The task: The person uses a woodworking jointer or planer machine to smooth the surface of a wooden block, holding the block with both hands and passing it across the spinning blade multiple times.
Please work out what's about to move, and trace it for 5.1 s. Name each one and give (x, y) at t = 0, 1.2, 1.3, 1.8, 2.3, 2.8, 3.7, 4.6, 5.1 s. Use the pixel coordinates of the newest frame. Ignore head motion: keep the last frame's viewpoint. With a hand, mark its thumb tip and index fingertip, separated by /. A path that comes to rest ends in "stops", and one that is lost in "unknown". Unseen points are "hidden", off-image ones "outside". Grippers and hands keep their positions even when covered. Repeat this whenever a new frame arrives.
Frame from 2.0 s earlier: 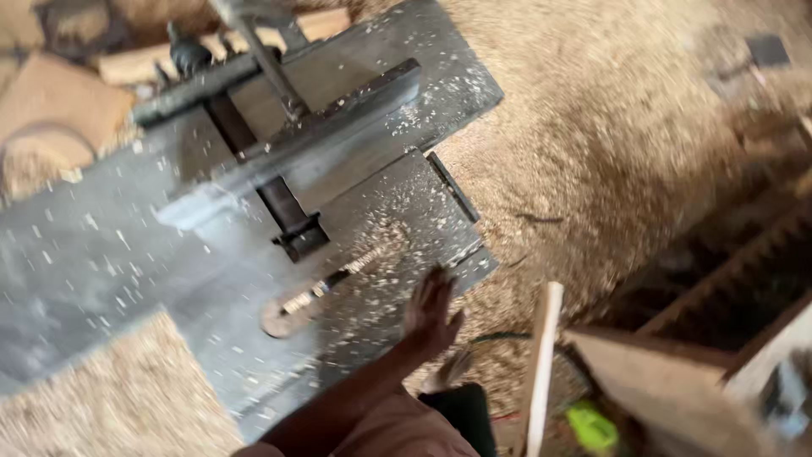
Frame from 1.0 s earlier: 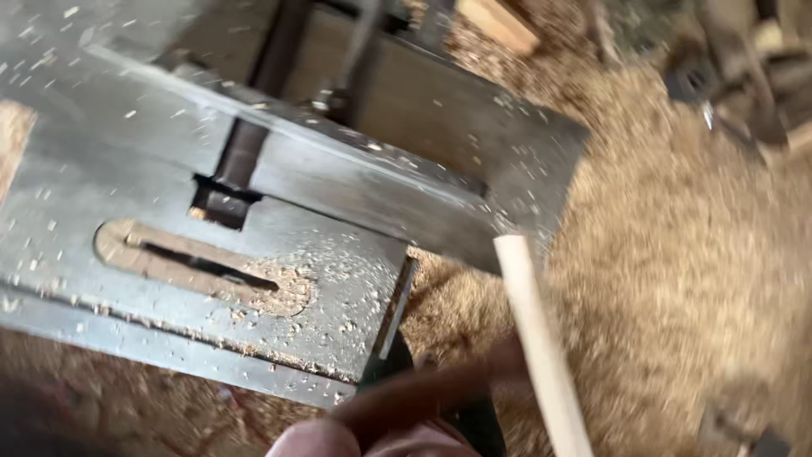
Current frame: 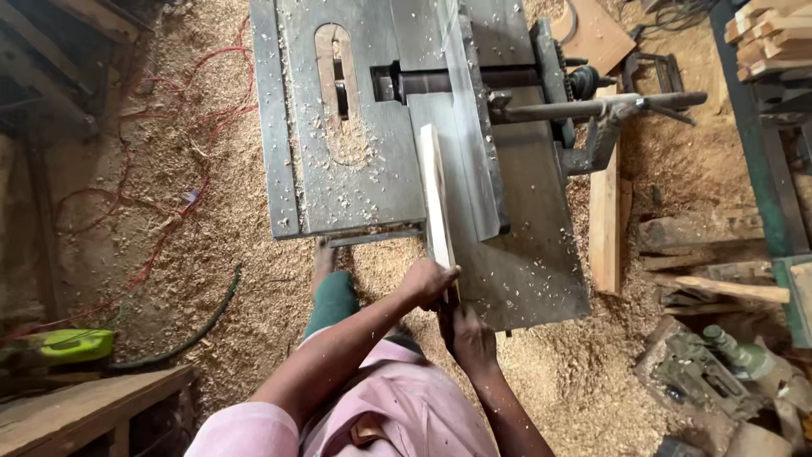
long pale wooden stick: (439, 222) (393, 72) (389, 117) (438, 206) (428, 124) (400, 70) (429, 133) (409, 183) (436, 194)
left hand: (456, 267)/(445, 295) (386, 167)/(385, 184) (394, 166)/(391, 185) (453, 238)/(448, 267) (428, 208)/(410, 234) (388, 184)/(378, 211) (443, 168)/(429, 190) (428, 220)/(412, 244) (443, 230)/(442, 251)
right hand: (445, 311)/(454, 300) (403, 149)/(406, 146) (414, 194)/(419, 171) (451, 304)/(458, 293) (439, 221)/(446, 198) (409, 154)/(416, 142) (438, 223)/(441, 193) (427, 283)/(439, 247) (444, 290)/(460, 257)

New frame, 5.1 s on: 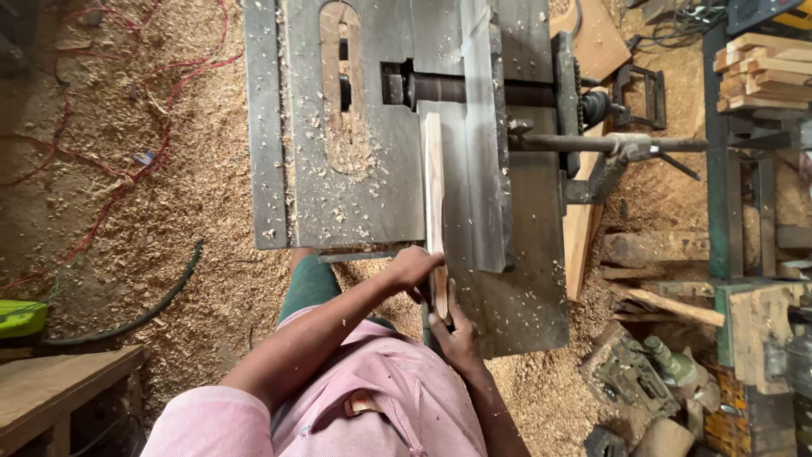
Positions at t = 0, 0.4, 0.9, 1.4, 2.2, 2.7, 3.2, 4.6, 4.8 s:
long pale wooden stick: (435, 216) (433, 195) (436, 49) (423, 204) (434, 64) (411, 180) (434, 180) (437, 176) (437, 141)
left hand: (439, 256)/(434, 277) (446, 238)/(430, 263) (399, 212)/(384, 232) (438, 249)/(427, 276) (409, 198)/(385, 230) (435, 226)/(411, 244) (451, 230)/(424, 251) (450, 218)/(431, 235) (442, 196)/(423, 216)
right hand: (433, 318)/(451, 282) (434, 300)/(446, 275) (423, 139)/(443, 105) (424, 310)/(436, 284) (425, 162)/(446, 123) (416, 275)/(441, 238) (439, 283)/(441, 263) (438, 279)/(447, 280) (437, 241)/(443, 244)

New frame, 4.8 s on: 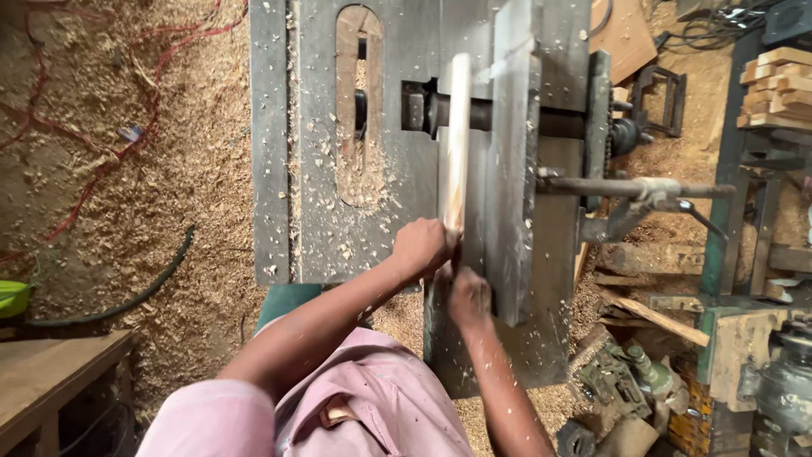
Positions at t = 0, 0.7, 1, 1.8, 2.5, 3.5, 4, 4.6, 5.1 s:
long pale wooden stick: (457, 165) (427, 137) (442, 244) (458, 123) (432, 218) (455, 75) (421, 200) (441, 184) (449, 62)
left hand: (459, 230)/(436, 246) (435, 217)/(413, 234) (453, 295)/(441, 309) (452, 198)/(435, 208) (446, 270)/(423, 281) (430, 184)/(412, 203) (447, 253)/(415, 266) (455, 240)/(426, 257) (412, 192)/(391, 212)
right hand: (447, 268)/(453, 270) (426, 247)/(450, 211) (430, 345)/(458, 311) (443, 237)/(455, 223) (421, 321)/(437, 301) (443, 168)/(466, 135) (425, 303)/(443, 274) (432, 286)/(439, 277) (434, 154)/(455, 120)

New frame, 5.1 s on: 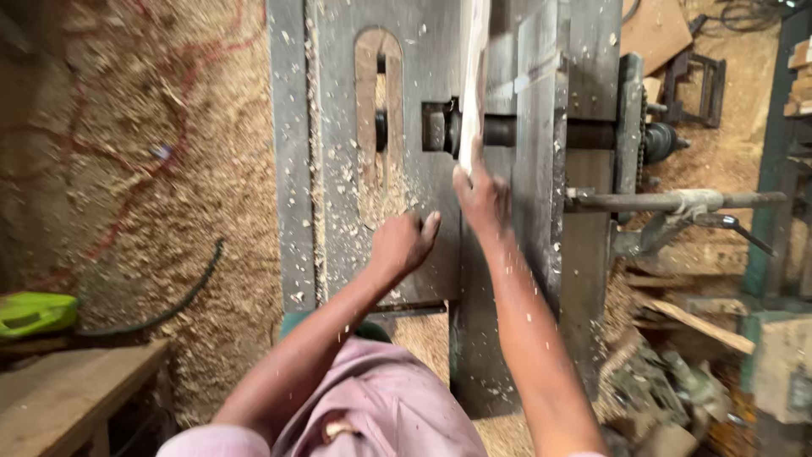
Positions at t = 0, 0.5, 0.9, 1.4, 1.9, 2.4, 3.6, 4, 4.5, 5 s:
long pale wooden stick: (475, 79) (459, 258) (467, 185) (469, 69) (458, 256) (467, 235) (447, 124) (468, 261) (471, 236) (477, 144)
left hand: (437, 214)/(416, 233) (476, 318)/(456, 324) (480, 237)/(457, 250) (428, 224)/(411, 244) (468, 313)/(452, 317) (478, 291)/(453, 306) (437, 221)/(417, 237) (472, 322)/(459, 325) (482, 296)/(465, 317) (485, 203)/(462, 229)
right hand: (460, 173)/(481, 138) (453, 360)/(462, 351) (458, 288)/(471, 289) (449, 171)/(472, 133) (451, 352)/(473, 322) (455, 330)/(475, 308) (443, 231)/(462, 198) (465, 363)/(480, 330) (465, 332)/(473, 317) (465, 253)/(479, 230)

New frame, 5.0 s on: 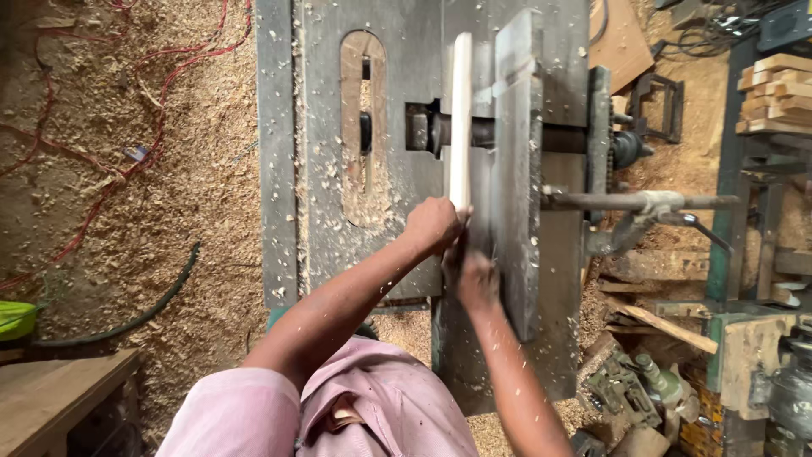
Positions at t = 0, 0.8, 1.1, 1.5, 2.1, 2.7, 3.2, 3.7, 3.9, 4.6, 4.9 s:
long pale wooden stick: (461, 150) (431, 230) (449, 235) (454, 192) (452, 87) (448, 246) (451, 213) (459, 92) (451, 73) (448, 244) (449, 217)
left hand: (469, 206)/(447, 232) (458, 297)/(428, 303) (464, 300)/(446, 318) (466, 256)/(445, 270) (412, 232)/(396, 245) (459, 312)/(442, 326) (463, 273)/(439, 284) (444, 212)/(419, 231) (415, 218)/(397, 237) (459, 307)/(441, 321) (462, 279)/(441, 293)
right hand: (449, 256)/(463, 234) (434, 332)/(450, 316) (446, 336)/(473, 314) (447, 292)/(463, 267) (442, 179)/(465, 147) (444, 345)/(462, 327) (444, 310)/(453, 290) (456, 197)/(467, 167) (439, 177)/(457, 146) (445, 345)/(461, 313) (454, 314)/(454, 307)

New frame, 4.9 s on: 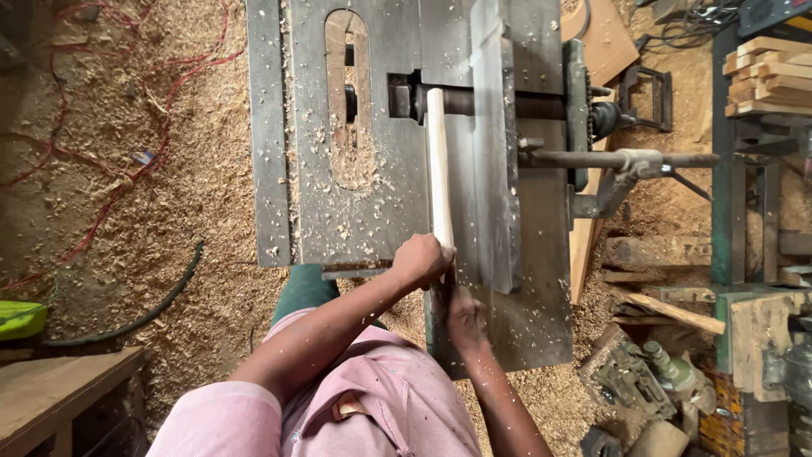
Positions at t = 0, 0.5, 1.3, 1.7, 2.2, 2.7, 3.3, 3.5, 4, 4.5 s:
long pale wooden stick: (440, 193) (437, 81) (436, 209) (436, 168) (438, 77) (441, 163) (440, 154) (443, 89) (445, 155) (439, 161)
left hand: (454, 246)/(435, 264) (426, 207)/(409, 223) (449, 263)/(439, 280) (450, 225)/(431, 246) (426, 166)/(410, 181) (460, 224)/(439, 236) (455, 213)/(444, 233) (441, 188)/(420, 203) (465, 219)/(437, 237) (451, 224)/(428, 243)
right hand: (451, 291)/(451, 284) (432, 183)/(449, 150) (430, 311)/(444, 296) (432, 268)/(453, 238) (432, 175)/(455, 142) (441, 254)/(460, 259) (445, 255)/(448, 240) (448, 192)/(455, 170) (449, 255)/(460, 251) (441, 262)/(448, 251)

